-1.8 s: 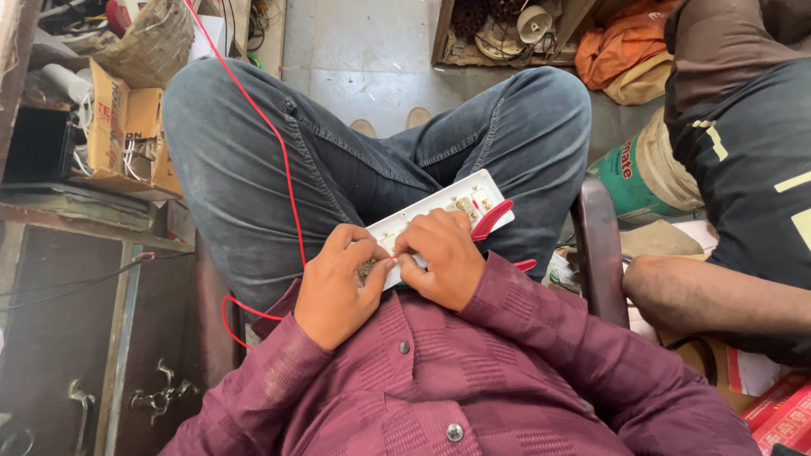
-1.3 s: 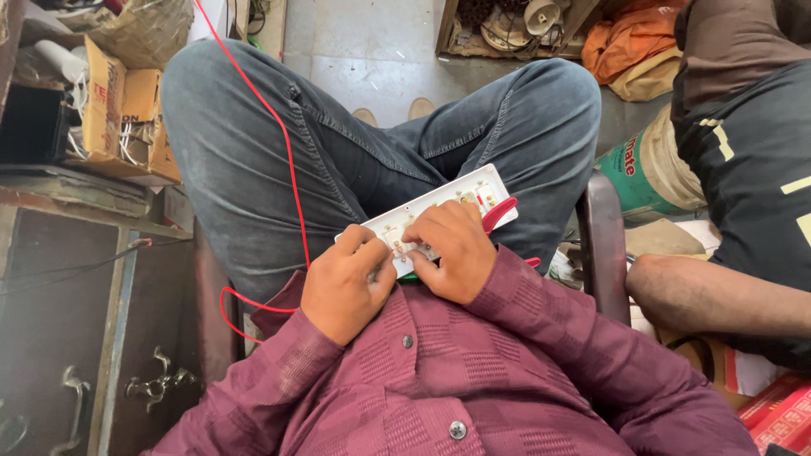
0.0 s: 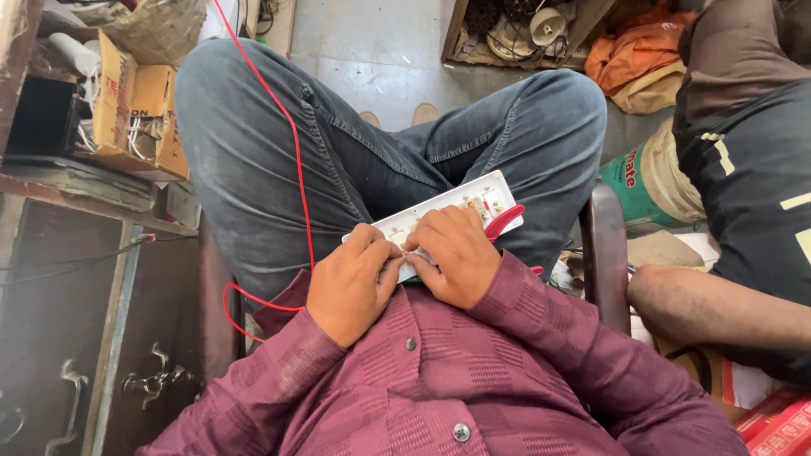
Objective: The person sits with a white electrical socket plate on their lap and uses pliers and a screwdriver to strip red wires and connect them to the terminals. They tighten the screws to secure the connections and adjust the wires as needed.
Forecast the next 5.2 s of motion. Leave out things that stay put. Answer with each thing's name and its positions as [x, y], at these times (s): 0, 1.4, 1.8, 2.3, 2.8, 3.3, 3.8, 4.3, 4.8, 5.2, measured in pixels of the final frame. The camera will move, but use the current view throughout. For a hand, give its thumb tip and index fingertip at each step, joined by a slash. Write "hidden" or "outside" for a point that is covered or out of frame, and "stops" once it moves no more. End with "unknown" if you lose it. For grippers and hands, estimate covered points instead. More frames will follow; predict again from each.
white socket plate: [424, 220] [490, 198] [509, 185] [493, 196] [493, 200] stops
green-handled screwdriver: [413, 280] [468, 256] [528, 246] [556, 204] [544, 207] [539, 213] [548, 214] [559, 214] [553, 221] [550, 225]
short red jumper wire: [404, 255] [455, 215] [492, 211] stops
left hand: [399, 263]/[393, 257] [454, 246]/[448, 167] [482, 244]/[485, 175] [476, 246]/[474, 200] [479, 250]/[481, 210] [476, 247]/[485, 213] [478, 246]/[488, 212] stops
right hand: [413, 262]/[412, 248] [506, 267]/[490, 254] [549, 258]/[537, 237] [562, 213]/[600, 177] [550, 215]/[580, 191] [549, 228]/[537, 207] [568, 234]/[564, 218] [563, 230]/[572, 216] [557, 236]/[570, 222] [549, 244]/[563, 225]

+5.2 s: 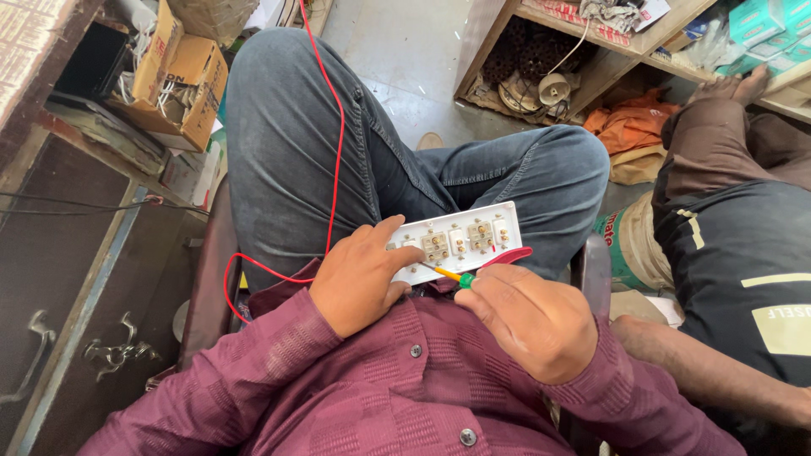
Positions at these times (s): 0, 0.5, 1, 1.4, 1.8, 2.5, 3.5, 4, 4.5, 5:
white socket plate: [431, 246] [432, 249] [433, 249] [430, 251] [429, 252] [432, 251] [429, 265] stops
green-handled screwdriver: [465, 280] [453, 287] [452, 287] [449, 289] [452, 294] [460, 288] [436, 297] [443, 298] [435, 301] [425, 309]
short red jumper wire: [408, 253] [408, 253] [408, 253] [401, 267] [402, 267] [405, 267] [409, 279] [410, 278] [407, 276] [406, 272]
left hand: [404, 291]/[420, 258] [402, 293]/[423, 258] [396, 291]/[415, 246] [391, 287]/[398, 249] [391, 280]/[397, 259] [393, 275]/[397, 263] [397, 284]/[398, 274] [398, 285]/[401, 273] [395, 280]/[398, 275] [393, 276]/[396, 269]
right hand: [461, 300]/[477, 283] [462, 322]/[462, 287] [462, 320]/[470, 300] [468, 333]/[460, 300] [458, 319]/[480, 317] [488, 319]/[465, 291] [466, 339]/[447, 306] [472, 341]/[446, 305] [455, 331]/[446, 298] [449, 354]/[438, 328]

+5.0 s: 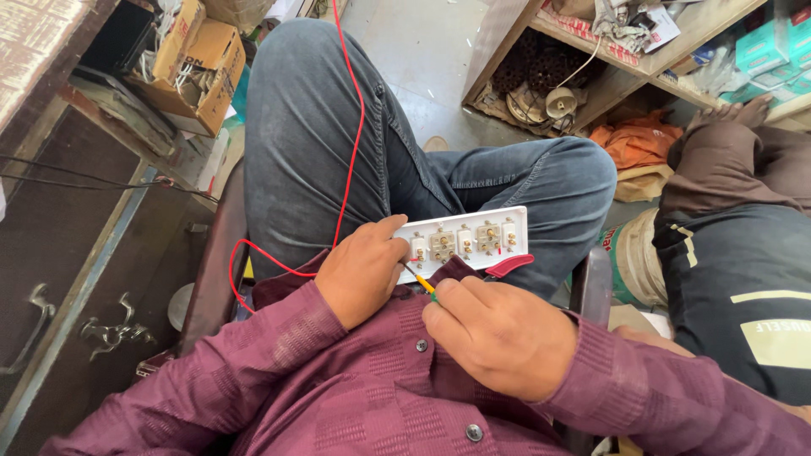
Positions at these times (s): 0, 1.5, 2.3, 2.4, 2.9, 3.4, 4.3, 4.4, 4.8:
white socket plate: [440, 246] [444, 236] [461, 246] stops
long red wire: [348, 184] [348, 184] [348, 184] [311, 136] [331, 128] [335, 130] [332, 133] [333, 136] [342, 125]
green-handled screwdriver: [433, 294] [456, 297] stops
red-handled wire stripper pliers: [502, 269] [478, 296] [490, 306] [508, 304] [450, 284] [443, 286] [427, 274] [453, 261] [519, 210]
short red jumper wire: [414, 260] hidden [391, 263] stops
left hand: [398, 265]/[401, 258] [399, 251]/[377, 229] [373, 216]/[393, 184] [358, 209]/[395, 160] [399, 257]/[415, 160] [395, 269]/[451, 211] [439, 269]/[417, 258] [433, 248]/[404, 250] [418, 221]/[430, 216]
right hand: [453, 341]/[444, 315] [485, 344]/[465, 281] [476, 333]/[501, 287] [494, 329]/[529, 278] [463, 325]/[458, 252] [454, 321]/[449, 251] [427, 312]/[432, 260] [434, 295]/[441, 247] [510, 212]/[547, 171]

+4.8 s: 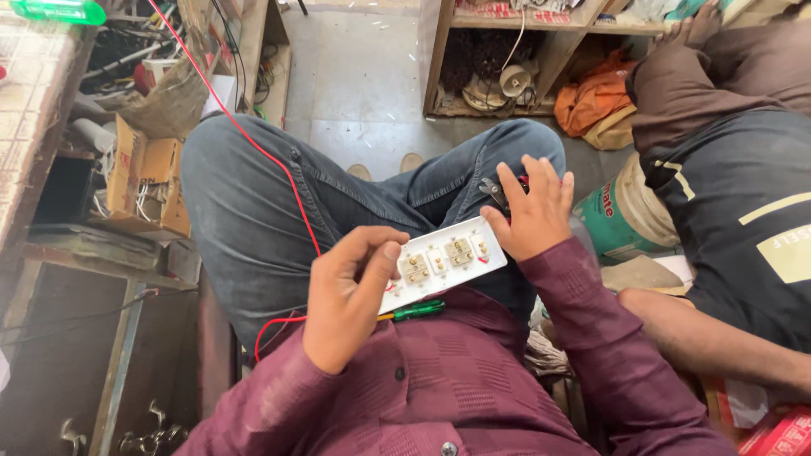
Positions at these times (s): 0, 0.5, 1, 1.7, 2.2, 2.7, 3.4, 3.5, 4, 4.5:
white socket plate: [422, 266] [422, 266] [422, 266] [422, 266] [431, 253] [433, 248] [440, 237] [440, 236] [442, 233] [444, 231]
long red wire: [299, 200] [306, 194] [420, 172] [417, 144] [404, 193] [416, 161] [414, 172] [415, 170] [426, 155] [425, 159]
red-handled wire stripper pliers: [504, 199] [520, 188] stops
left hand: [392, 249]/[402, 240] [422, 271]/[428, 259] [407, 290]/[416, 268] [431, 282]/[444, 264] [438, 270]/[443, 260] [429, 270]/[431, 261] [436, 261]/[437, 250] [436, 260]/[437, 250] [442, 256]/[436, 246] [448, 253]/[437, 244]
right hand: [485, 208]/[502, 163] [428, 285]/[420, 290] [439, 274]/[468, 271] [461, 270]/[476, 275] [480, 268]/[469, 257] [463, 268]/[458, 260] [468, 258]/[464, 248] [471, 257]/[464, 247] [462, 248]/[462, 241] [465, 250]/[470, 241]

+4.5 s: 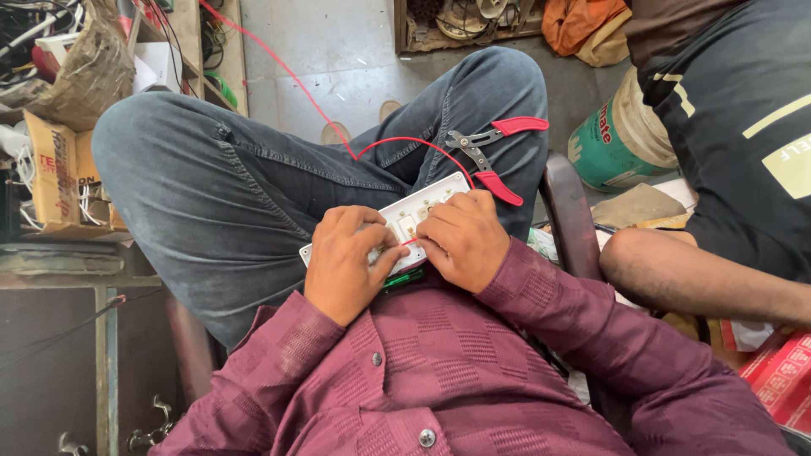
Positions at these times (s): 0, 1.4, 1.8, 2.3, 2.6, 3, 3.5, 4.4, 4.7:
white socket plate: [397, 228] [401, 219] [403, 214] [405, 212] [412, 205] [419, 207] [424, 201] [429, 197] [428, 194]
long red wire: [356, 158] [368, 146] [364, 142] [353, 118] stops
green-handled screwdriver: [400, 279] [400, 279] [400, 279] [400, 279] [404, 271] [532, 211] [516, 202] [510, 205] [486, 211]
left hand: [402, 253]/[390, 244] [401, 244]/[398, 222] [401, 238]/[398, 224] [403, 244]/[406, 204] [409, 235]/[413, 195] [424, 228]/[430, 212] [434, 217]/[439, 207] [436, 214]/[446, 203] [436, 211]/[445, 202]
right hand: [421, 246]/[424, 236] [425, 239]/[428, 229] [430, 236]/[433, 225] [434, 250]/[438, 240] [433, 279]/[415, 260] [556, 207]/[561, 190] [536, 203]/[535, 183] [525, 207]/[530, 187] [523, 235]/[500, 215]

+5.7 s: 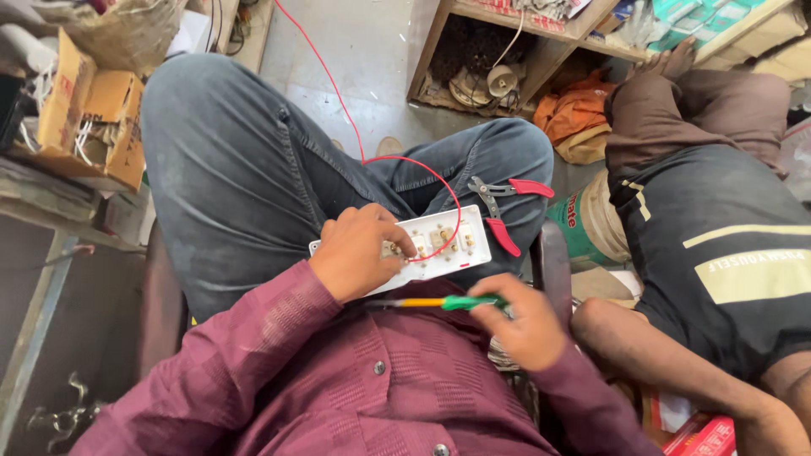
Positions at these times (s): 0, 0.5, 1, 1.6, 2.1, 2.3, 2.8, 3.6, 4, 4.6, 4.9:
long red wire: [364, 162] [362, 164] [365, 158] [364, 156] [362, 152] [362, 128] [309, 91] [358, 140] [363, 141] stops
green-handled screwdriver: [450, 303] [416, 308] stops
red-handled wire stripper pliers: [499, 204] [494, 208] [530, 214] [460, 288] [491, 235] [490, 192] [527, 201] [487, 206] [498, 197] [451, 255] [451, 258]
left hand: [400, 264]/[409, 254] [434, 222]/[465, 209] [438, 232]/[442, 233] [431, 232]/[443, 234] [427, 190]/[430, 186] [417, 176]/[415, 170] [435, 84]/[435, 87] [396, 231]/[409, 221] [396, 231]/[402, 229] [404, 244]/[412, 237] [409, 245]/[410, 237]
right hand: [475, 305]/[473, 288] [479, 263]/[497, 173] [507, 257]/[524, 193] [467, 326]/[463, 265] [479, 261]/[501, 213] [466, 193]/[496, 151] [355, 113]/[369, 54] [471, 242]/[504, 185] [492, 218]/[507, 181] [449, 284]/[446, 222] [445, 277]/[451, 231]

